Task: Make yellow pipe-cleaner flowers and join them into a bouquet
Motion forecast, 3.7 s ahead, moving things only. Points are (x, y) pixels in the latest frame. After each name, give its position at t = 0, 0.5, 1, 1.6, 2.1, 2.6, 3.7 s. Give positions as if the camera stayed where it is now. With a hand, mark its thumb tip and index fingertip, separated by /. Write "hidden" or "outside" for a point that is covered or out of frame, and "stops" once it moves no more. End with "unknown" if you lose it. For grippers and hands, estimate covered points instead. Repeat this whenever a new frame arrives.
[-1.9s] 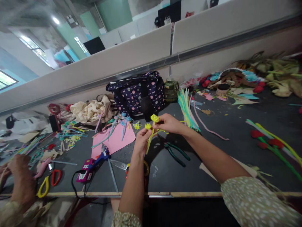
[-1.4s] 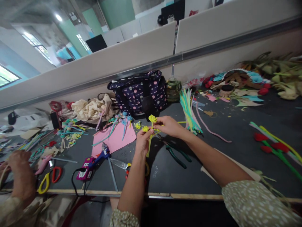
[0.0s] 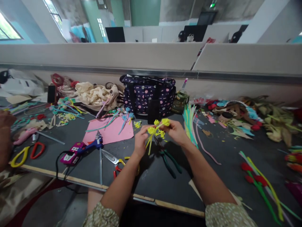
bunch of yellow pipe-cleaner flowers: (156, 131) (154, 137) (155, 139) (153, 133) (155, 132) (154, 136) (154, 140)
left hand: (148, 133)/(153, 128) (154, 134)/(154, 133) (156, 137)/(155, 138) (152, 132)/(152, 136) (153, 134)/(154, 135) (142, 124)/(145, 127) (157, 137)/(154, 139)
right hand: (160, 126)/(160, 127) (160, 131)/(158, 134) (158, 131)/(157, 134) (156, 131)/(155, 134) (156, 132)/(156, 133) (158, 129)/(160, 131) (158, 133)/(157, 135)

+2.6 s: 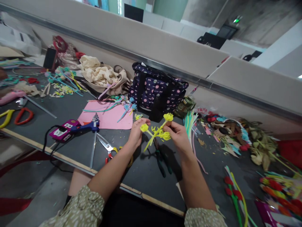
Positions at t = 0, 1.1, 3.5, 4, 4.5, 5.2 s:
bunch of yellow pipe-cleaner flowers: (156, 133) (157, 137) (168, 115) (172, 118) (160, 112) (144, 119)
left hand: (146, 118)/(149, 122) (160, 135)/(156, 136) (171, 113)/(170, 111) (174, 115)/(170, 115) (159, 111)/(156, 112) (143, 116)/(141, 117)

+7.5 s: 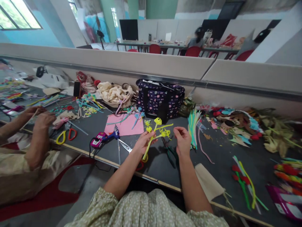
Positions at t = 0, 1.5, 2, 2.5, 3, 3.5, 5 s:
bunch of yellow pipe-cleaner flowers: (155, 131) (158, 132) (160, 131) (161, 131) (160, 130) (160, 135) (166, 135)
left hand: (155, 132)/(153, 132) (162, 134)/(160, 134) (161, 133)/(161, 134) (162, 134)/(163, 132) (160, 135)/(160, 130) (152, 130)/(158, 138) (167, 133)/(167, 134)
right hand: (173, 129)/(173, 129) (163, 132)/(163, 132) (163, 131)/(162, 131) (164, 131)/(163, 131) (163, 130)/(163, 131) (166, 131)/(166, 131) (176, 131)/(175, 130)

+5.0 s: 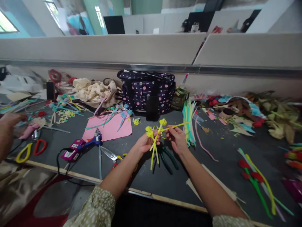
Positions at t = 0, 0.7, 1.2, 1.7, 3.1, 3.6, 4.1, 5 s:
bunch of yellow pipe-cleaner flowers: (156, 134) (155, 133) (156, 133) (153, 130) (157, 138) (164, 152) (156, 142) (151, 139)
left hand: (158, 133)/(159, 134) (159, 132)/(156, 134) (155, 132)/(153, 135) (155, 129)/(154, 131) (156, 140)/(155, 143) (162, 153)/(159, 155) (159, 145)/(158, 145) (156, 141)/(156, 142)
right hand: (168, 128)/(167, 127) (169, 129)/(168, 131) (166, 134)/(166, 140) (168, 133)/(166, 131) (165, 139)/(162, 140) (167, 131)/(169, 133) (169, 126)/(169, 121) (159, 136)/(155, 136)

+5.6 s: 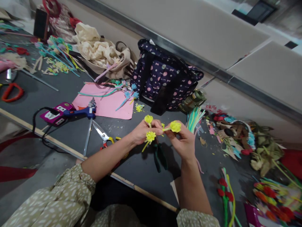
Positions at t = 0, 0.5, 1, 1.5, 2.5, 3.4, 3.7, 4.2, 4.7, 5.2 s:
bunch of yellow pipe-cleaner flowers: (157, 131) (160, 128) (161, 128) (162, 127) (155, 122) (154, 122) (155, 122) (153, 123) (153, 126) (159, 134)
left hand: (164, 133)/(160, 133) (164, 128)/(160, 130) (164, 129)/(161, 131) (163, 127)/(162, 126) (159, 121)/(156, 119) (158, 122)/(155, 122) (158, 122)/(155, 123) (156, 122)/(154, 123) (156, 124)/(156, 125) (158, 137)/(159, 139)
right hand: (166, 131)/(165, 132) (166, 129)/(165, 128) (165, 127)/(165, 128) (165, 126)/(165, 128) (164, 123)/(163, 120) (171, 126)/(167, 124) (170, 128)/(165, 126) (166, 132)/(161, 130) (167, 133)/(163, 131) (169, 132)/(168, 132)

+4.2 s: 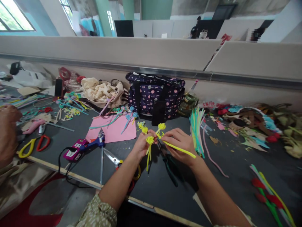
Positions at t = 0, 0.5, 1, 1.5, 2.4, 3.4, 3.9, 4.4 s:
bunch of yellow pipe-cleaner flowers: (153, 137) (154, 139) (162, 146) (166, 150) (157, 144) (158, 138) stops
left hand: (156, 135)/(155, 136) (157, 137)/(157, 138) (163, 148)/(164, 151) (168, 154)/(166, 155) (162, 145)/(160, 147) (160, 136)/(159, 139) (161, 138)/(162, 138) (165, 140)/(162, 143)
right hand: (166, 142)/(161, 141) (168, 142)/(163, 142) (169, 141)/(168, 141) (168, 137)/(170, 139) (165, 140)/(162, 139) (164, 139)/(164, 139) (166, 134)/(167, 136) (166, 134)/(167, 136)

